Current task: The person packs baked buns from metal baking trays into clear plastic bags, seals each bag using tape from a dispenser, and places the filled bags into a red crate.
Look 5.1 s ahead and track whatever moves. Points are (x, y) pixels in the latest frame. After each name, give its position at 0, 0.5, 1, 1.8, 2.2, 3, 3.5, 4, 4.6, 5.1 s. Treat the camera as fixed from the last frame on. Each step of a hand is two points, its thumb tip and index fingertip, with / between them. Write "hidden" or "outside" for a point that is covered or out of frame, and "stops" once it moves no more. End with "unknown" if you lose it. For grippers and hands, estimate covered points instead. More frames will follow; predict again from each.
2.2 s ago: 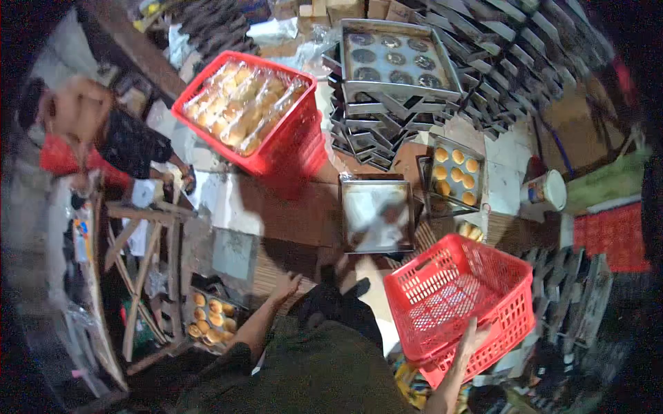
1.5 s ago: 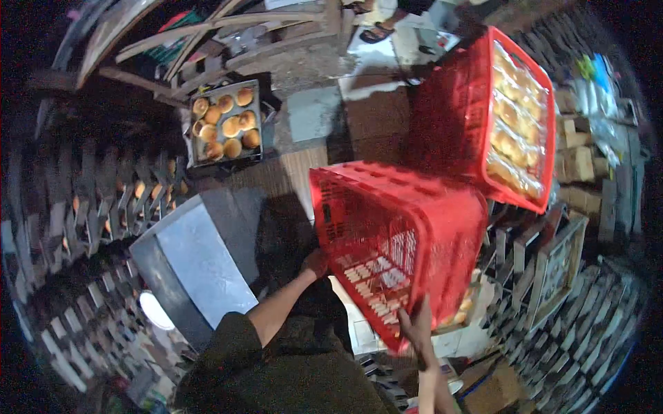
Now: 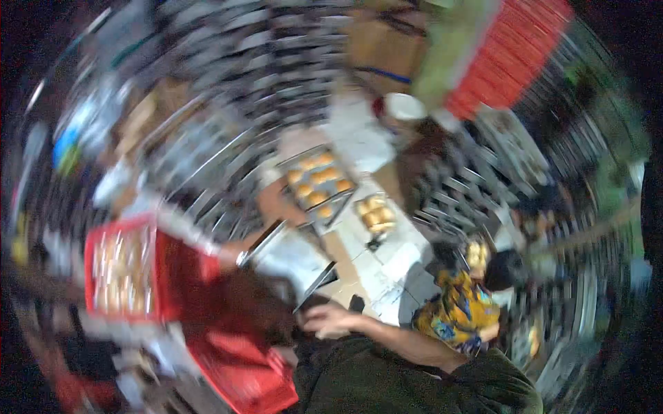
empty red plastic crate: (247, 362) hidden hidden (233, 349) stops
empty flat metal baking tray: (288, 264) (288, 264) (288, 264) (288, 264) (284, 261) (324, 215) (195, 129) (186, 137) stops

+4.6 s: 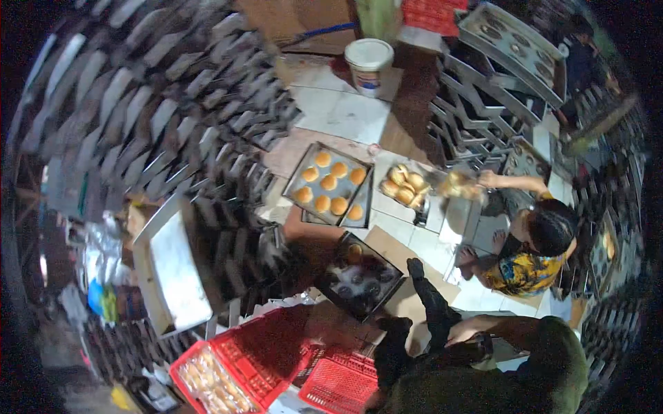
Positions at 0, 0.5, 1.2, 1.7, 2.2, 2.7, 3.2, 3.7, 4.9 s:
clear plastic bag of buns: (457, 186) (457, 186) (395, 221) (368, 244) (353, 269) (354, 290) (364, 293) (372, 299) (383, 292)
left hand: (382, 372)/(382, 373) (374, 324)/(375, 327) (380, 240)/(372, 230) (343, 266)/(345, 264) (338, 292)/(338, 291) (334, 312)/(334, 311) (341, 308)/(338, 313) (340, 311)/(338, 318) (359, 304)/(359, 303)
right hand: (447, 344)/(453, 342) (439, 262)/(442, 260) (390, 221)/(390, 217) (373, 239)/(373, 234) (355, 262)/(354, 259) (356, 272)/(357, 268) (364, 270)/(366, 266) (373, 280)/(375, 274) (393, 274)/(395, 269)

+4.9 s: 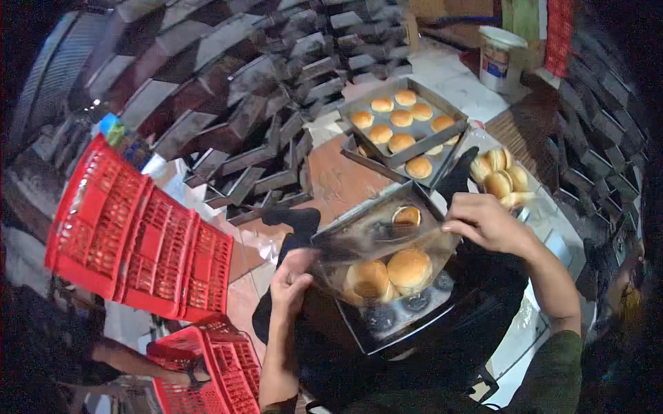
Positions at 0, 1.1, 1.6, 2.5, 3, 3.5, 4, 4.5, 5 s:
clear plastic bag of buns: (385, 269) (341, 230) (339, 235) (353, 248) (356, 236) (380, 236) (392, 255) (386, 264) (389, 274)
left hand: (313, 258)/(313, 259) (301, 248)/(307, 245) (297, 246)/(299, 242) (331, 253)/(336, 247) (354, 250)/(331, 223) (391, 246)/(399, 233) (380, 244)/(391, 249) (378, 261)/(375, 237) (387, 258)/(394, 244)
right hand: (442, 226)/(452, 218) (418, 219)/(433, 189) (390, 220)/(394, 214) (395, 215)/(402, 210) (400, 213)/(404, 208) (394, 206)/(399, 197) (427, 241)/(420, 231) (409, 243)/(402, 253) (393, 259)/(389, 246)

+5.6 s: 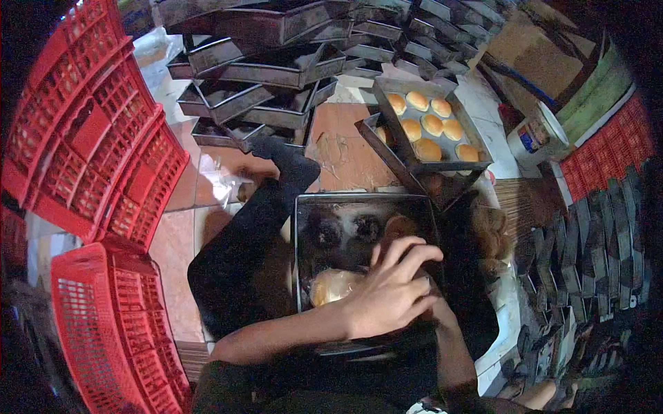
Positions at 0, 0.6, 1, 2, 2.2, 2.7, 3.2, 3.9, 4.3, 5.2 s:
clear plastic bag of buns: (347, 290) (383, 297) (385, 296) (391, 293) (393, 293) (402, 295) (395, 308) (408, 313) (424, 332) (415, 325)
left hand: (430, 303)/(418, 293) (393, 317)/(394, 311) (395, 310)/(405, 295) (393, 309)/(395, 257) (383, 300)/(390, 282) (385, 304)/(390, 288) (393, 313)/(383, 279) (403, 332)/(414, 315) (390, 327)/(392, 314) (366, 319)/(366, 308)
right hand: (407, 288)/(405, 264) (412, 275)/(413, 270) (402, 319)/(395, 289) (402, 313)/(397, 299) (411, 310)/(410, 289) (438, 295)/(436, 277) (415, 310)/(423, 294) (416, 339)/(416, 327) (426, 337)/(422, 329) (403, 335)/(408, 317)

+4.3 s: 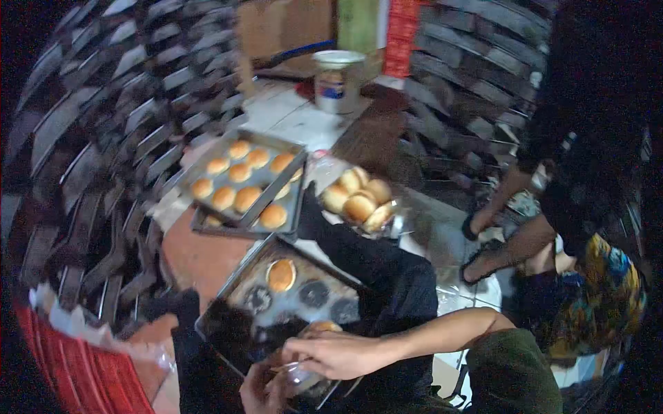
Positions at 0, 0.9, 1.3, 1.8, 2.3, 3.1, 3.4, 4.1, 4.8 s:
clear plastic bag of buns: (309, 357) (324, 345) (322, 345) (313, 354) (281, 361) (310, 361) stops
black tape dispenser: (394, 226) (394, 226) (394, 226) (394, 226) (394, 226) (394, 226) (394, 226) (401, 246) (405, 249)
left hand: (281, 374)/(276, 364) (278, 375)/(274, 367) (295, 380)/(289, 372) (277, 372)/(274, 364) (276, 356)/(273, 342) (321, 392)/(311, 381) (297, 389)/(293, 377) (301, 383)/(292, 370) (304, 383)/(299, 372)
right hand: (302, 365)/(297, 360) (312, 365)/(299, 352) (315, 376)/(307, 362) (317, 376)/(305, 363) (296, 348)/(288, 343) (325, 380)/(323, 366) (395, 319)/(394, 304) (390, 264)/(413, 252) (411, 266)/(407, 269)

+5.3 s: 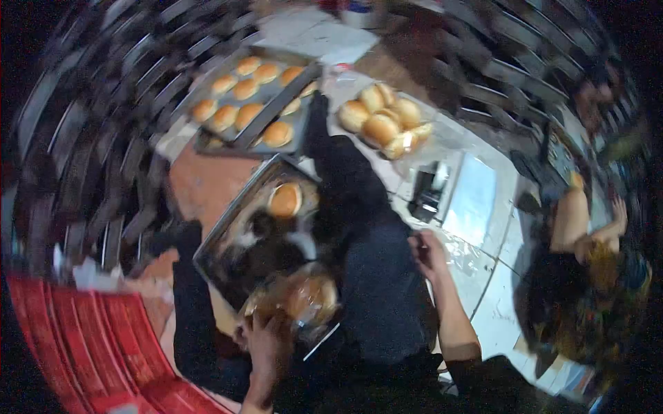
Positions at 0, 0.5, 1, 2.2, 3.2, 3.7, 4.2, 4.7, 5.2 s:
clear plastic bag of buns: (295, 302) (276, 312) (276, 308) (267, 318) (301, 303) (299, 305) (281, 307) (274, 313) (287, 305)
left hand: (287, 322)/(283, 309) (280, 318)/(277, 312) (291, 332)/(289, 324) (270, 341)/(259, 333) (269, 334)/(262, 329) (274, 330)/(265, 327) (268, 324)/(263, 321) (276, 329)/(270, 325) (280, 328)/(273, 325)
right hand: (427, 229)/(418, 229) (307, 326)/(307, 322) (294, 290)/(310, 277) (294, 321)/(293, 312) (435, 197)/(430, 200) (429, 210)/(421, 212) (299, 324)/(301, 322) (279, 302)/(286, 280) (317, 314)/(325, 284)

